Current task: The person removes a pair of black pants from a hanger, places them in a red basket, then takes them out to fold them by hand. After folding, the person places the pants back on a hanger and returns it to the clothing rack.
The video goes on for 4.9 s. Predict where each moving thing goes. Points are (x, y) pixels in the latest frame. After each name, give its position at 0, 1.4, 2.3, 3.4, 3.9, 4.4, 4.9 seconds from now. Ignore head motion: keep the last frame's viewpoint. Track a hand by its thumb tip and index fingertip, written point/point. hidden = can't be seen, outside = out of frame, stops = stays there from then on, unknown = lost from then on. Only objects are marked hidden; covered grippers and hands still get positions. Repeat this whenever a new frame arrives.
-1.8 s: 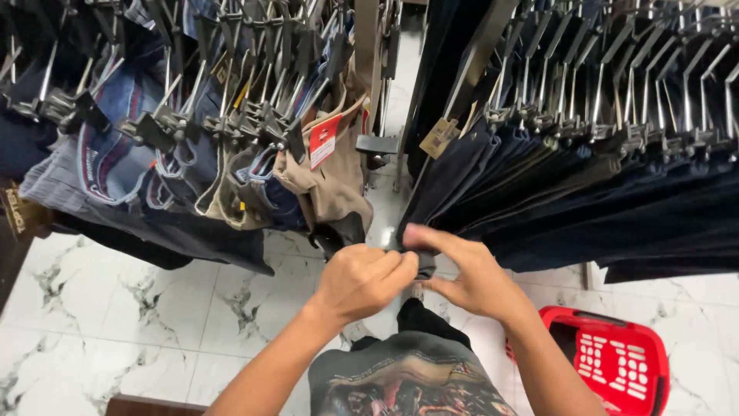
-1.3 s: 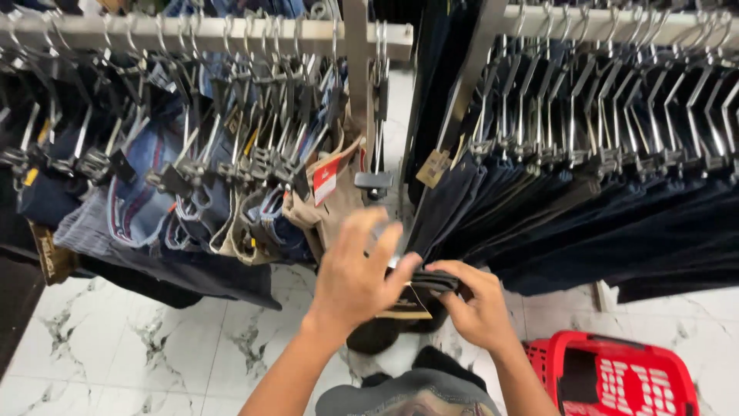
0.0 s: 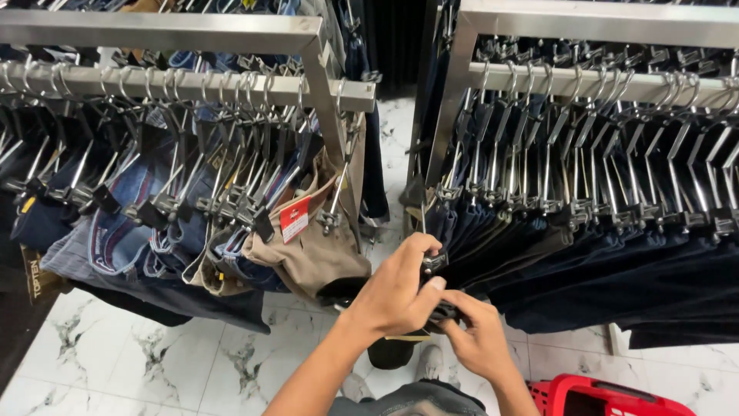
black pants with white security tag: (404, 329) (413, 359) (415, 363) (440, 346) (454, 347) (459, 353) (428, 353)
black and metal clip hanger: (421, 277) (397, 326) (412, 321) (440, 302) (472, 306) (489, 319) (459, 325)
left hand: (436, 278)/(436, 248) (410, 334)/(405, 305) (413, 326)/(414, 307) (362, 327)/(357, 325) (388, 294)/(391, 287) (397, 309)/(413, 295) (427, 335)/(436, 339)
right hand: (444, 317)/(431, 297) (433, 342)/(433, 327) (435, 341)/(435, 322) (502, 332)/(516, 311) (583, 357)/(594, 332) (588, 374)/(583, 354) (455, 334)/(456, 288)

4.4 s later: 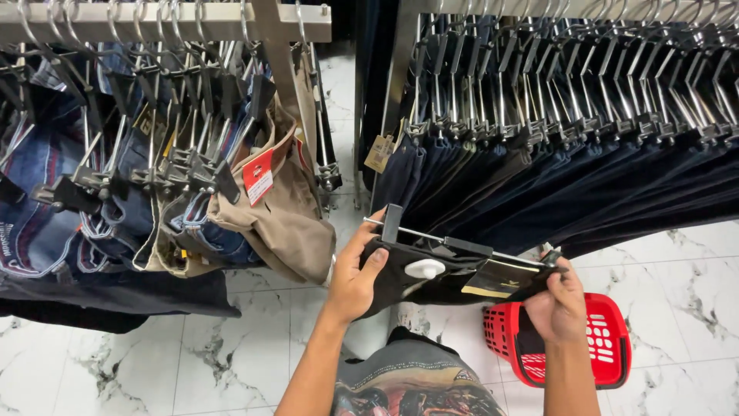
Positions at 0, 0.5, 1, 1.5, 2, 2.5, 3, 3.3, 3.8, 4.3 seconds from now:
black pants with white security tag: (445, 280) (421, 281) (394, 282) (391, 283) (395, 276) (390, 282) (393, 294) (430, 297) (399, 303) (404, 296)
black and metal clip hanger: (464, 246) (445, 255) (435, 244) (434, 246) (432, 257) (428, 258) (436, 273) (440, 285) (433, 282) (426, 284)
left hand: (384, 247)/(396, 232) (420, 263)/(427, 266) (380, 256)/(386, 252) (384, 252)/(392, 246) (388, 264)/(391, 256) (383, 265)/(386, 259) (404, 283)/(394, 256) (399, 289)/(403, 278) (302, 260)/(376, 288) (330, 246)/(357, 292)
right hand: (552, 274)/(546, 259) (442, 259)/(435, 218) (417, 254)/(397, 244) (424, 256)/(406, 231) (405, 263)/(408, 233) (410, 252)/(401, 246) (408, 286)/(405, 258) (440, 247)/(438, 245) (424, 288)/(435, 271) (421, 293)/(423, 274)

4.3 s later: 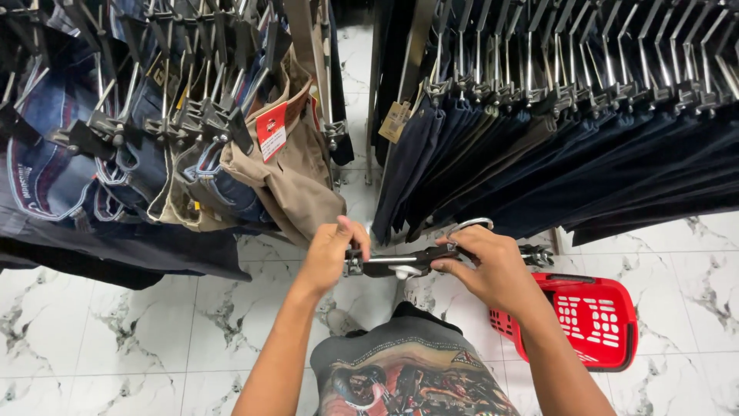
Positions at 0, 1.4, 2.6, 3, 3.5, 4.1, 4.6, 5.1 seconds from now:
black pants with white security tag: (416, 266) (484, 332) (569, 362) (537, 347) (562, 370) (504, 360) (487, 316) (491, 321)
black and metal clip hanger: (439, 254) (453, 276) (555, 334) (559, 328) (514, 318) (535, 338) (624, 326) (656, 324)
left hand: (344, 211)/(368, 260) (465, 272)/(448, 253) (561, 349)/(513, 306) (567, 346)/(522, 307) (517, 324)/(484, 294) (524, 379)/(516, 354) (449, 327)/(446, 318) (456, 343)/(462, 308)
right hand: (433, 264)/(436, 244) (593, 320)/(603, 311) (553, 385)/(549, 359) (532, 317)/(536, 303) (551, 337)/(553, 310) (530, 343)/(523, 329) (625, 330)/(620, 319) (655, 328)/(660, 314)

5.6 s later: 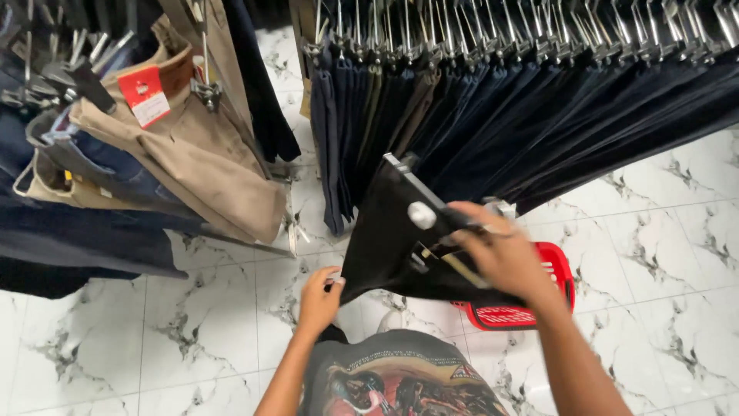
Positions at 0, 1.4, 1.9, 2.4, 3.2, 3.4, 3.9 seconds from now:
black pants with white security tag: (398, 248) (386, 239) (260, 147) (235, 23) outside outside (303, 97)
black and metal clip hanger: (456, 220) (418, 198) (287, 109) outside outside outside outside
left hand: (340, 280)/(339, 270) (335, 276)/(339, 267) (345, 238)/(301, 150) (273, 104)/(291, 93) (285, 56)/(305, 37) (304, 60)/(303, 21) (318, 139)/(293, 98)
right hand: (459, 233)/(451, 201) (415, 209)/(411, 183) (300, 127)/(302, 96) outside outside outside (350, 53)/(349, 45)

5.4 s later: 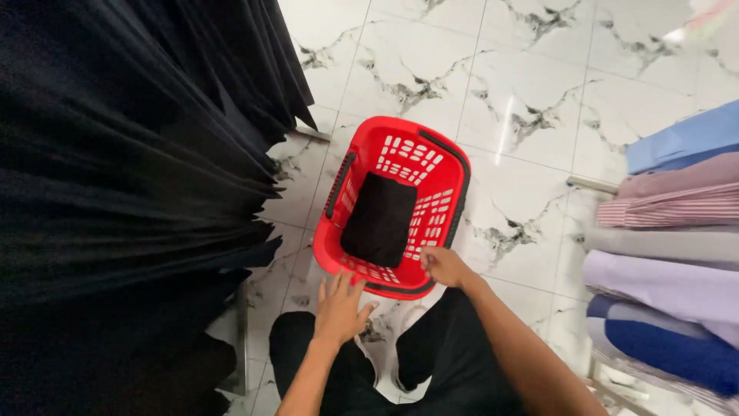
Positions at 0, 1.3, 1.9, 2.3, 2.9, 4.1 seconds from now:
black pants with gray-striped waistband: (379, 220) (397, 215) (412, 225) (433, 235) (433, 227) (463, 189)
left hand: (375, 302)/(364, 280) (377, 274)/(368, 282) (405, 279)/(379, 227) (426, 224)/(392, 194) (420, 234)/(405, 219) (420, 177)/(426, 169)
right hand: (434, 270)/(428, 267) (400, 250)/(403, 250) (449, 185)/(432, 185) (433, 260)/(454, 196) (466, 223)/(448, 190) (505, 214)/(508, 153)

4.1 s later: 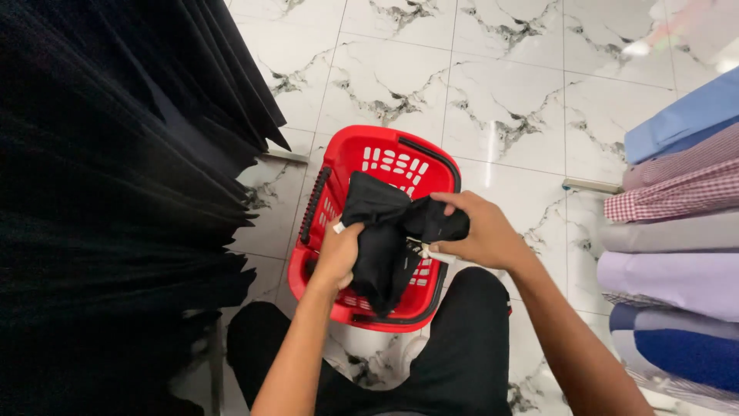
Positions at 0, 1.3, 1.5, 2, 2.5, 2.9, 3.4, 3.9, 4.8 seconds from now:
right hand: (438, 249)/(434, 197) outside unknown

